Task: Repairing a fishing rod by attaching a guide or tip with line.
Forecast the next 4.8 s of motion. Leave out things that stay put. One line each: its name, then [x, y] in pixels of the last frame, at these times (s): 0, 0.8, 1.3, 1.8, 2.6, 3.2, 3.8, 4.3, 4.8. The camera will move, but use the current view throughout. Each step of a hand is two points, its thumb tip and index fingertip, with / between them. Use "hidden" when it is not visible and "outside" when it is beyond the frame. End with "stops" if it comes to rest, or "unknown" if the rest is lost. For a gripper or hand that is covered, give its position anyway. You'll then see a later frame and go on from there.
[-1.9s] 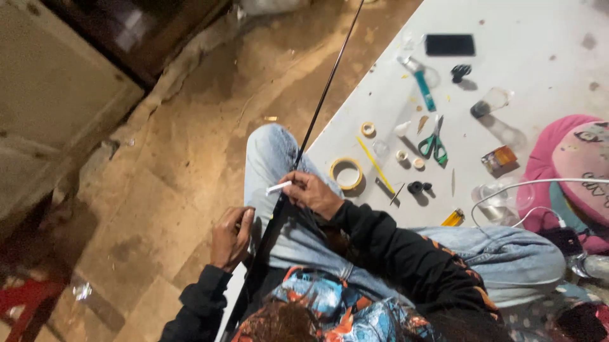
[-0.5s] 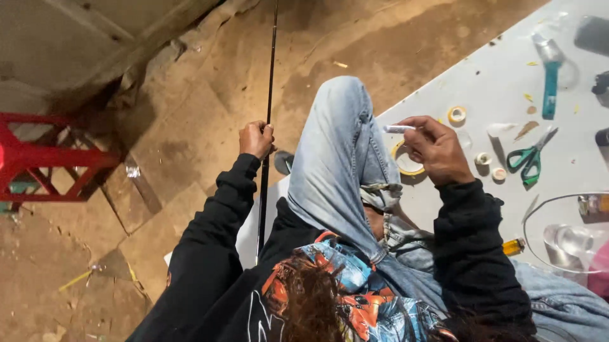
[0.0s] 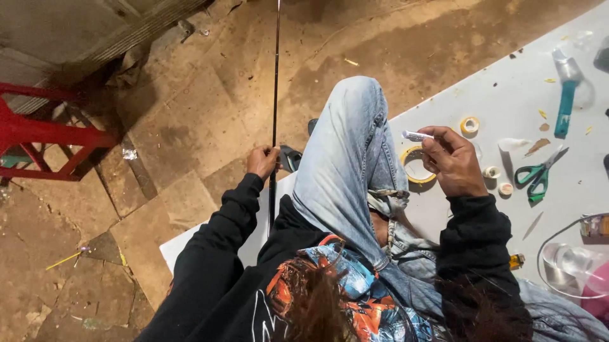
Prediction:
thin black fishing rod: [275, 133] [347, 94] stops
small white spool of silver thread: [418, 137] [454, 146] [479, 87] outside outside outside outside outside hidden
left hand: [278, 148]/[279, 155] [435, 149]/[438, 112] [476, 97]/[480, 83] outside outside outside/[567, 8] outside/[569, 10] outside outside
right hand: [426, 141]/[420, 136] [471, 156]/[469, 141] [540, 164]/[544, 139] [569, 150]/[561, 145] [585, 145]/[578, 144] outside outside outside outside

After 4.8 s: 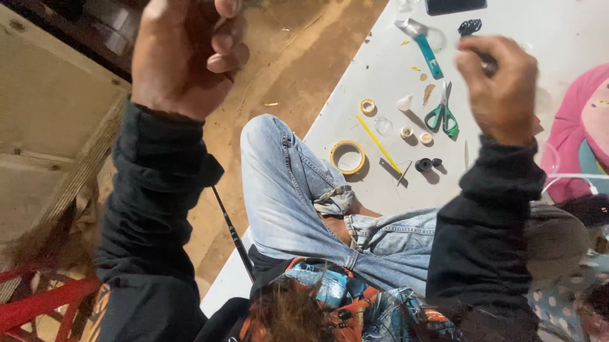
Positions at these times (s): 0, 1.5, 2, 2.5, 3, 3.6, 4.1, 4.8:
small white spool of silver thread: hidden outside [157, 9] [279, 20] [323, 47] [334, 60] [344, 65] [344, 66]
left hand: outside/[204, 11] outside/[188, 11] [147, 2]/outside [257, 18]/[285, 29] [303, 47]/[334, 55] [315, 63]/[339, 77] [326, 73]/[345, 77] [330, 75]/[346, 65]
right hand: [464, 55]/[463, 45] [478, 104]/[470, 112] [503, 103]/[495, 104] [427, 95]/[423, 89] [351, 78]/[355, 75] [360, 80]/[367, 80] [357, 79]/[365, 74] [401, 75]/[397, 82]

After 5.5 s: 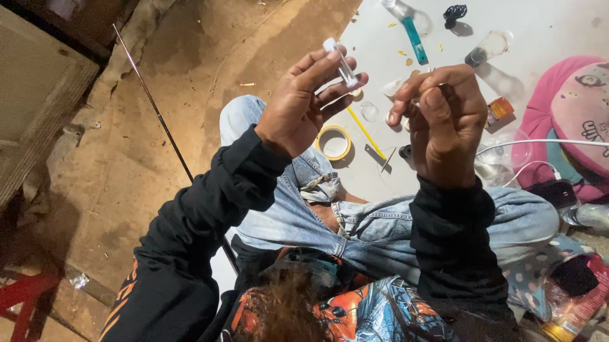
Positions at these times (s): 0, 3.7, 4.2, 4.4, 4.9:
small white spool of silver thread: [341, 65] hidden [199, 11] [177, 28] [261, 90]
left hand: [330, 56]/[341, 53] outside outside [138, 6]/[168, 18] [300, 91]/[303, 86]
right hand: [434, 92]/[427, 94] [491, 233]/[508, 216] [305, 101]/[308, 90] [342, 82]/[337, 89] [376, 96]/[375, 99]

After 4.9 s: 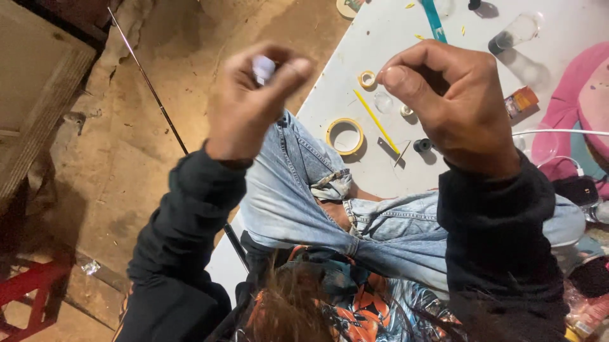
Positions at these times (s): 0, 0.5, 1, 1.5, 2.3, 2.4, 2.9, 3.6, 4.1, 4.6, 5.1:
small white spool of silver thread: [263, 69] [325, 73] [322, 76] [306, 66] [314, 7] outside outside outside outside [326, 13] [329, 11]
left hand: [305, 70]/[308, 64] [369, 86]/[370, 90] [358, 76]/[365, 89] [348, 67]/[353, 70] outside outside outside [290, 20]/[285, 27] outside outside/[314, 23] outside/[328, 0]
right hand: [387, 74]/[385, 77] [406, 58]/[407, 57] [369, 109]/[373, 97] [390, 105]/[395, 107] [409, 153]/[411, 143] [439, 115]/[443, 103] outside outside outside [485, 26]/[477, 27] [459, 58]/[454, 45]

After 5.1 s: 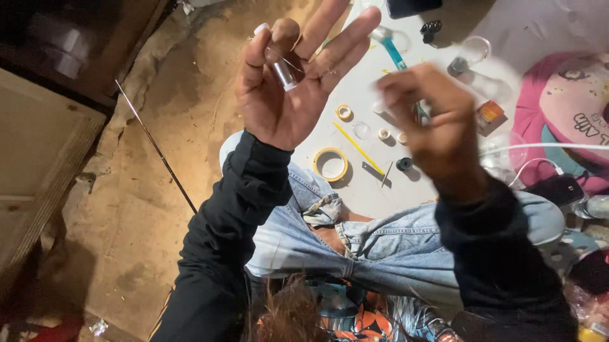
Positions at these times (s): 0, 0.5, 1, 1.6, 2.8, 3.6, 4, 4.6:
small white spool of silver thread: [278, 63] [262, 64] [253, 56] [253, 45] [269, 43] [215, 71] [217, 56] [303, 78]
left hand: [263, 23]/[276, 55] [241, 37]/[259, 72] [236, 38]/[251, 70] [243, 26]/[269, 19] [268, 28]/[273, 52] [210, 54]/[218, 77] [213, 31]/[226, 66] [339, 97]/[343, 91]
right hand: [389, 86]/[384, 76] [341, 116]/[335, 116] [351, 115]/[356, 111] [366, 135]/[376, 131] [330, 60]/[330, 48] [391, 58]/[391, 61] [374, 70]/[373, 67] [366, 60]/[359, 61]

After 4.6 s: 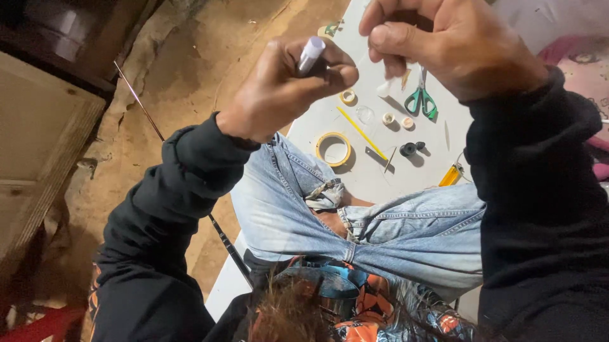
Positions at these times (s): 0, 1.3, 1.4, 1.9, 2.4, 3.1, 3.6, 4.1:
small white spool of silver thread: [309, 57] [279, 37] [279, 35] [277, 45] [278, 47] [298, 49] [279, 39] [281, 79]
left hand: [347, 79]/[351, 73] [306, 36]/[305, 49] [304, 33]/[301, 50] [298, 33]/[308, 48] [302, 30]/[322, 30] [328, 54]/[330, 63] [303, 46]/[318, 47] [309, 100]/[309, 103]
right hand: [378, 37]/[370, 39] [348, 122]/[357, 118] [348, 126]/[356, 124] [355, 143]/[366, 139] [358, 154]/[363, 148] [329, 87]/[334, 64] [441, 24]/[433, 33] [477, 30]/[474, 46]

